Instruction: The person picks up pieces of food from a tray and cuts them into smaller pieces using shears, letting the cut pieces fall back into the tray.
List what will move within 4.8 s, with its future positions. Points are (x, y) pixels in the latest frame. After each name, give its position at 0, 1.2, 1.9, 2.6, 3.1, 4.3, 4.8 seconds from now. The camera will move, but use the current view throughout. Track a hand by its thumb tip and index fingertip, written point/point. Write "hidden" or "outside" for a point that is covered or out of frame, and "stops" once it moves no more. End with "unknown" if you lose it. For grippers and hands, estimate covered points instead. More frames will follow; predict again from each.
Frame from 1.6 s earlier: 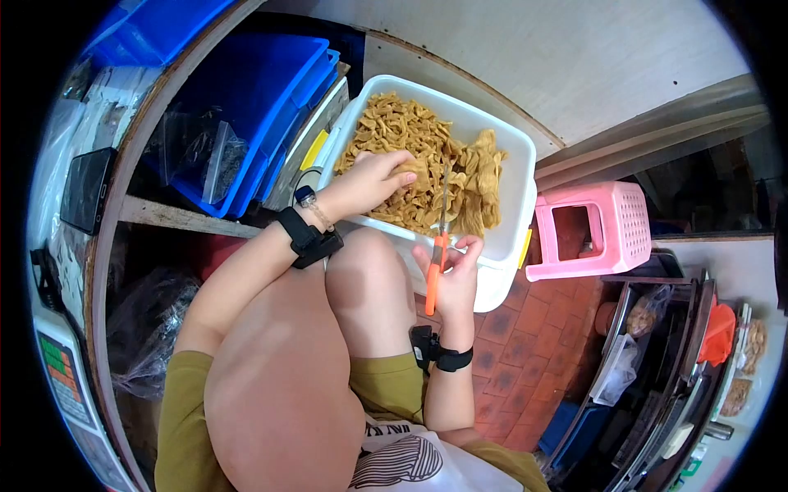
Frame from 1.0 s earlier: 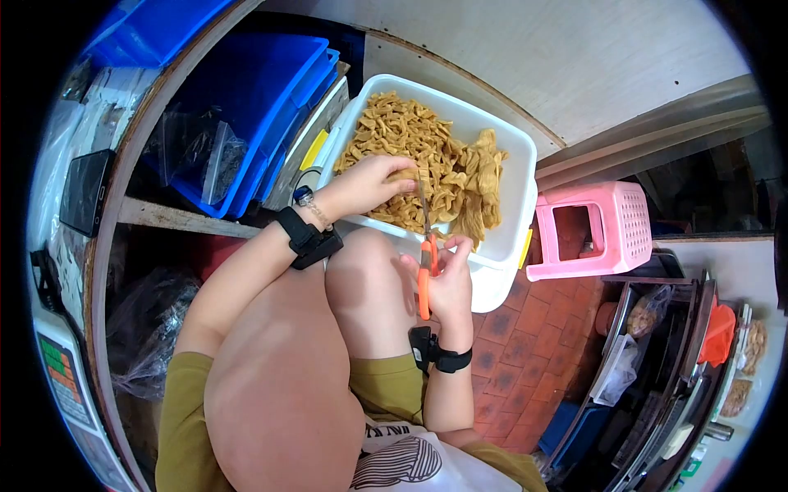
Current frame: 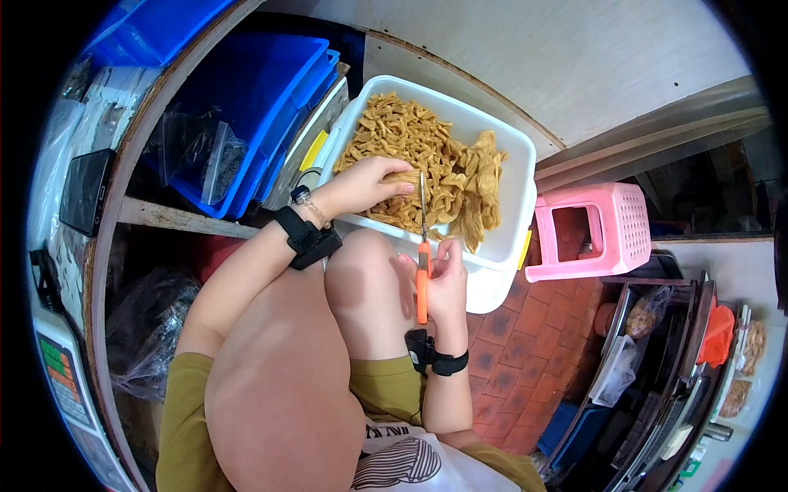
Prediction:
left hand: (417, 187)/(412, 179) (415, 189)/(411, 184) (416, 174)/(411, 176) (419, 186)/(414, 183) (417, 180)/(411, 180) (421, 192)/(417, 192) (420, 191)/(416, 197)

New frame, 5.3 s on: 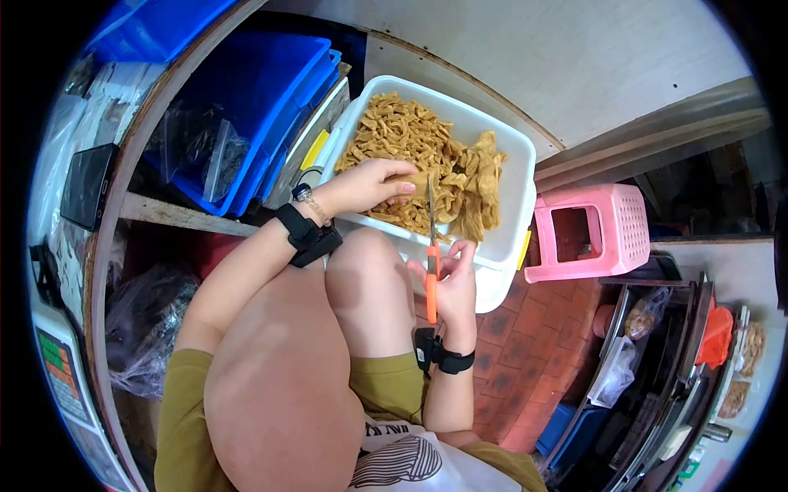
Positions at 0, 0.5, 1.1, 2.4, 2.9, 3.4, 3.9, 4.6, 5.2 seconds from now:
tan piece of food: (410, 182) (413, 195) (412, 189) (413, 164) (415, 176) (413, 185) (417, 199) (411, 206) (408, 190)
left hand: (415, 187)/(414, 184) (417, 201)/(418, 195) (410, 193)/(411, 182) (410, 164)/(408, 168) (417, 180)/(413, 183) (419, 188)/(416, 191) (422, 203)/(421, 206) (415, 209)/(413, 210) (416, 198)/(414, 199)

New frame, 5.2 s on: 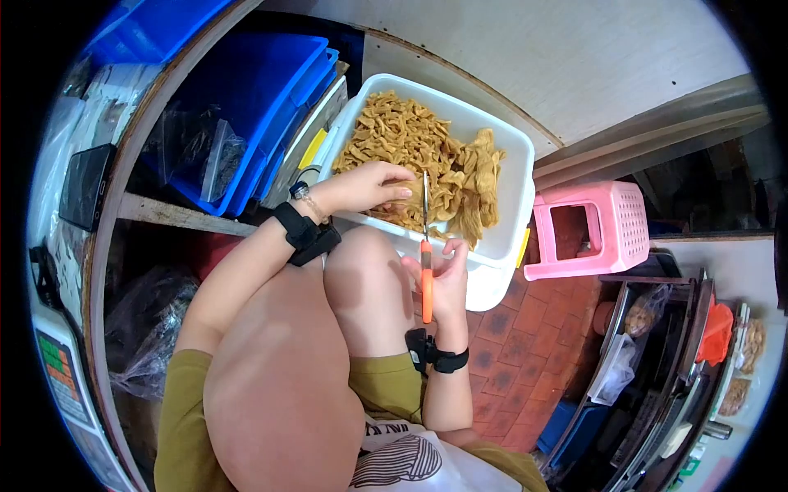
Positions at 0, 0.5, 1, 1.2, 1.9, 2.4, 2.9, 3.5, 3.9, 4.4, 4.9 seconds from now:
orange-handled shears: (426, 245) (433, 241) (433, 244) (433, 243) (442, 239) (428, 243) stops
tan piece of food: (406, 188) (410, 183) (415, 200) (412, 191) (413, 184) (414, 164) (414, 191) (414, 181) (412, 180) (415, 199) (412, 181)
left hand: (414, 196)/(412, 197) (410, 188)/(410, 179) (411, 203)/(415, 190) (411, 196)/(411, 184) (413, 186)/(410, 178) (411, 163)/(409, 166) (420, 192)/(416, 193) (421, 185)/(420, 188) (418, 183)/(417, 177) (415, 208)/(419, 194) (415, 187)/(414, 172)
right hand: (401, 257)/(442, 250) (411, 252)/(450, 246) (407, 253)/(445, 248) (409, 252)/(450, 249) (418, 250)/(459, 251) (406, 256)/(445, 247) (402, 255)/(441, 244) (406, 250)/(448, 251) (409, 253)/(452, 249) (402, 252)/(444, 243) (406, 250)/(450, 250)

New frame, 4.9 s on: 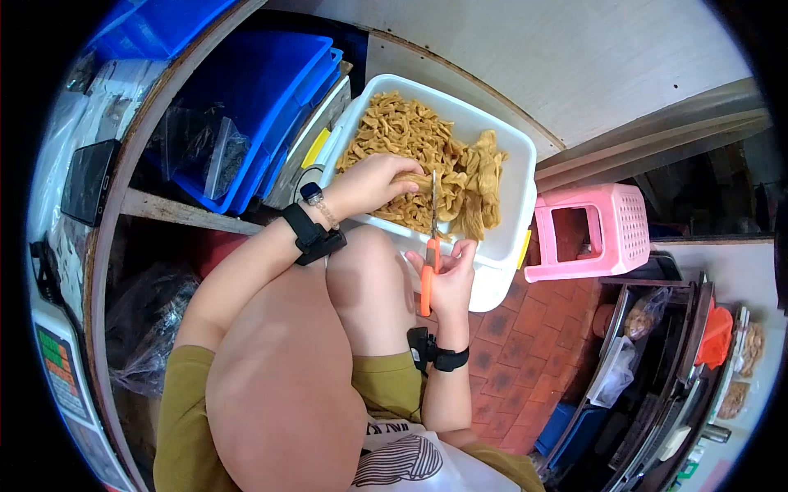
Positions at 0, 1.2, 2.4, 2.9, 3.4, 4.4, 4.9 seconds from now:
orange-handled shears: (433, 241) (438, 238) (434, 241) (433, 241) (437, 238) (451, 239) (436, 241)
tan piece of food: (415, 181) (418, 181) (423, 194) (420, 211) (412, 194) (418, 186) (431, 177)
left hand: (418, 187)/(417, 173) (418, 188)/(417, 174) (432, 201)/(431, 200) (423, 220)/(421, 212) (421, 199)/(418, 184) (422, 178)/(418, 177) (428, 180)/(430, 167)
right hand: (409, 249)/(453, 250) (411, 247)/(455, 248) (406, 251)/(446, 248) (404, 251)/(445, 247) (413, 251)/(460, 247) (429, 246)/(463, 246) (414, 260)/(454, 245)

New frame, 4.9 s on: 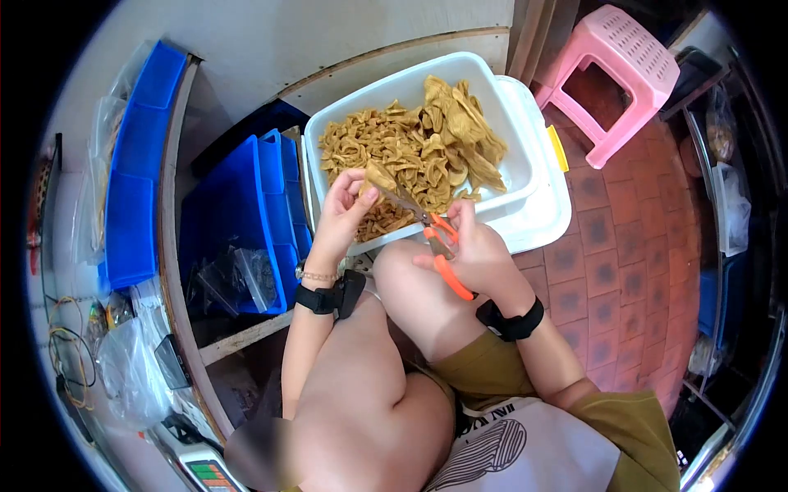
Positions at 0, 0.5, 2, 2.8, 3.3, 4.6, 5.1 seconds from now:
tan piece of food: (378, 180) (387, 182) (380, 195) (375, 183) (380, 188) (392, 204) (378, 189)
left hand: (375, 185)/(372, 172) (386, 187)/(380, 176) (387, 194)/(374, 177) (380, 189)/(369, 173) (375, 184)/(371, 172) (393, 206)/(385, 195) (383, 189)/(375, 179)

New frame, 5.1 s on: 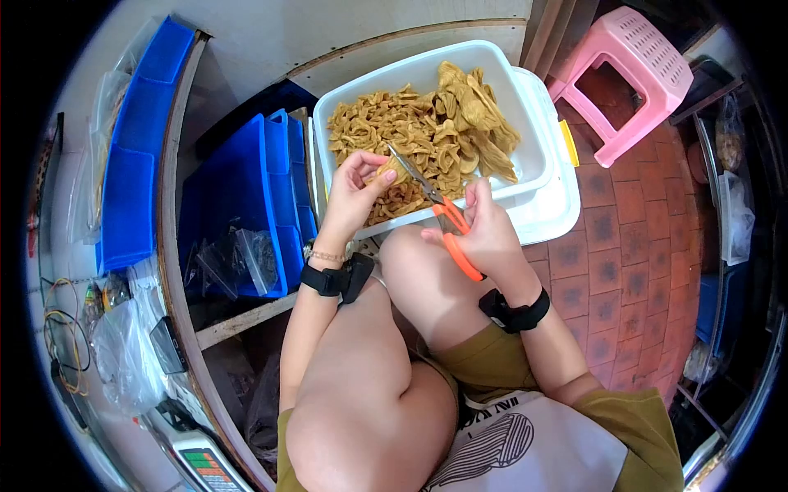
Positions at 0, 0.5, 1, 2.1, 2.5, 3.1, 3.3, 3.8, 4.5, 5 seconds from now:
tan piece of food: (390, 171) (390, 169) (386, 160) (387, 166) (402, 186) (385, 162) (373, 155) (392, 171) (402, 179) (382, 161)
left hand: (395, 171)/(387, 160) (395, 170)/(389, 161) (376, 158)/(365, 146) (385, 165)/(367, 154) (403, 186)/(382, 164) (388, 168)/(366, 153) (372, 158)/(353, 148) (386, 166)/(370, 154) (400, 180)/(382, 165) (381, 163)/(360, 152)

